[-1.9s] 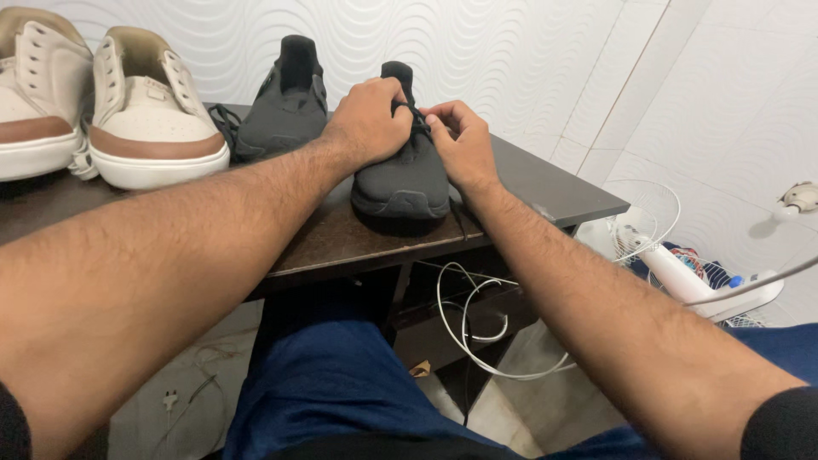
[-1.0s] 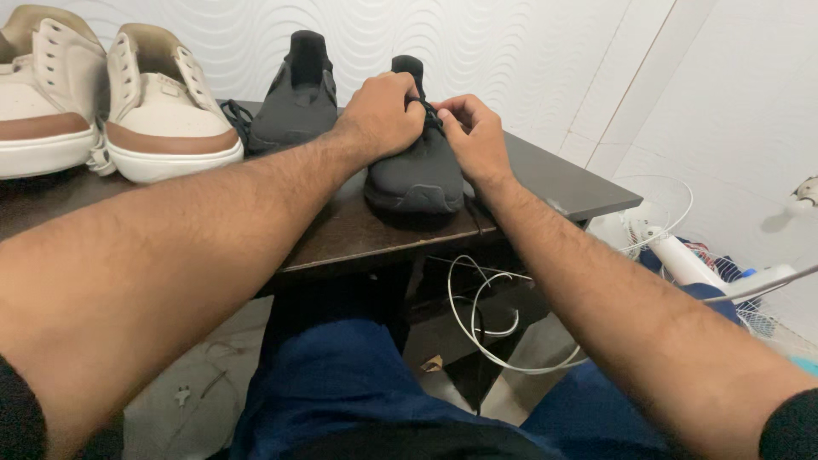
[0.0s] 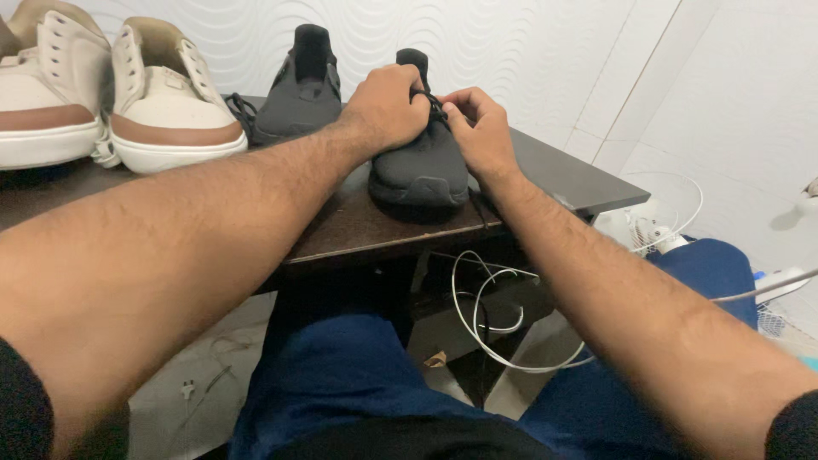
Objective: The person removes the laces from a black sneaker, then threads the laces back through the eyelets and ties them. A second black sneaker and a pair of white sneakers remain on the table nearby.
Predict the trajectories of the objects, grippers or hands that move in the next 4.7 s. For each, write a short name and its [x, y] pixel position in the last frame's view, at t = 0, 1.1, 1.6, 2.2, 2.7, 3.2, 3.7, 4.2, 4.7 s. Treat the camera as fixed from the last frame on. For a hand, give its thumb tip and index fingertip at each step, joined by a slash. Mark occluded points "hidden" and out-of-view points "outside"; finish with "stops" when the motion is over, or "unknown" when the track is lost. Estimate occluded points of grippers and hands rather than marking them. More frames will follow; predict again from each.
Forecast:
black sneaker: [419, 153] [415, 154] [438, 146] [440, 149] [440, 147] [435, 148] [435, 148] [436, 154] [436, 162]
left hand: [417, 99]/[413, 97] [423, 106]/[413, 102] [424, 100]/[415, 92] [425, 104]/[419, 95] [412, 74]/[421, 74] [417, 71]/[410, 72] [386, 50]/[386, 62] [423, 107]/[398, 84] [434, 114]/[415, 95]
right hand: [448, 106]/[442, 103] [444, 104]/[441, 102] [469, 78]/[468, 82] [441, 84]/[442, 86] [457, 90]/[456, 89] [489, 75]/[483, 69] [448, 105]/[437, 90] [436, 114]/[433, 95] [442, 114]/[441, 99]

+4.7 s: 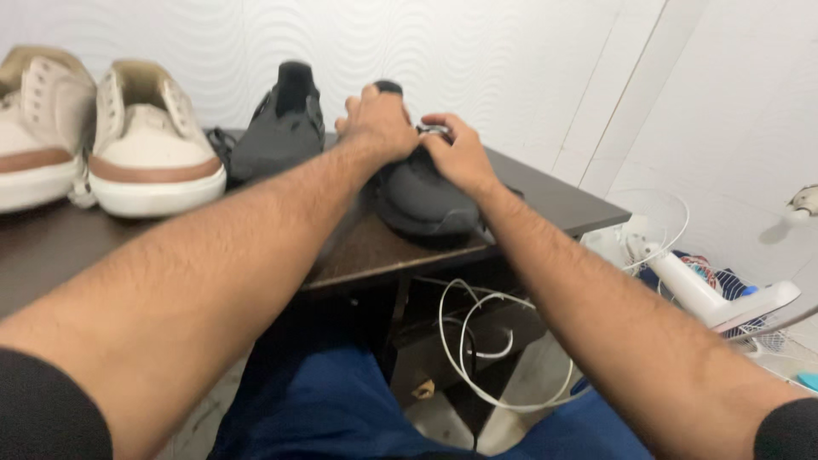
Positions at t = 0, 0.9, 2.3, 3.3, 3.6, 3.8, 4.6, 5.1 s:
black sneaker: [422, 183] [392, 184] [393, 180] [393, 178] [393, 180] [394, 177] [392, 166] [392, 166]
black shoelace: [426, 138] [386, 138] [406, 134] [403, 135] [404, 134] [394, 131] [400, 124] [399, 126]
left hand: [417, 137]/[398, 119] [333, 65]/[344, 59] [399, 113]/[388, 113] [387, 128]/[387, 128] [381, 113]/[374, 106] [350, 96]/[338, 81] [335, 50]/[344, 66] [330, 70]/[314, 34]
right hand: [426, 136]/[425, 120] [421, 145]/[417, 141] [411, 139]/[425, 113] [412, 144]/[420, 122] [411, 144]/[422, 119] [417, 145]/[423, 119] [477, 108]/[462, 96] [519, 117]/[544, 87]

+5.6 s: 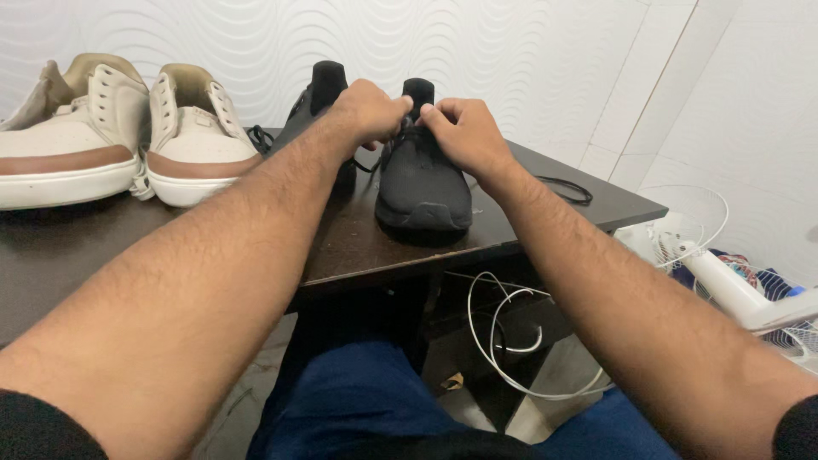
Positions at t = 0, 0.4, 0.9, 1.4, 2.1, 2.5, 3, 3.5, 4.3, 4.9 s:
black shoelace: [413, 128] [415, 131] [409, 128] [411, 123] [414, 124] [414, 132] [415, 133] [424, 133] [430, 132] [444, 130]
left hand: [406, 104]/[395, 130] [411, 128]/[397, 130] [397, 112]/[384, 112] [401, 114]/[397, 106] [400, 120]/[396, 113] [400, 127]/[395, 113] [397, 129]/[391, 105] [399, 128]/[392, 115] [396, 126]/[393, 120] [398, 131]/[397, 124]
right hand: [426, 112]/[423, 128] [424, 123]/[420, 124] [421, 122]/[425, 130] [421, 110]/[418, 96] [420, 112]/[424, 96] [421, 125]/[423, 132] [426, 121]/[428, 114] [442, 109]/[446, 112] [470, 101]/[484, 95] [446, 127]/[473, 95]

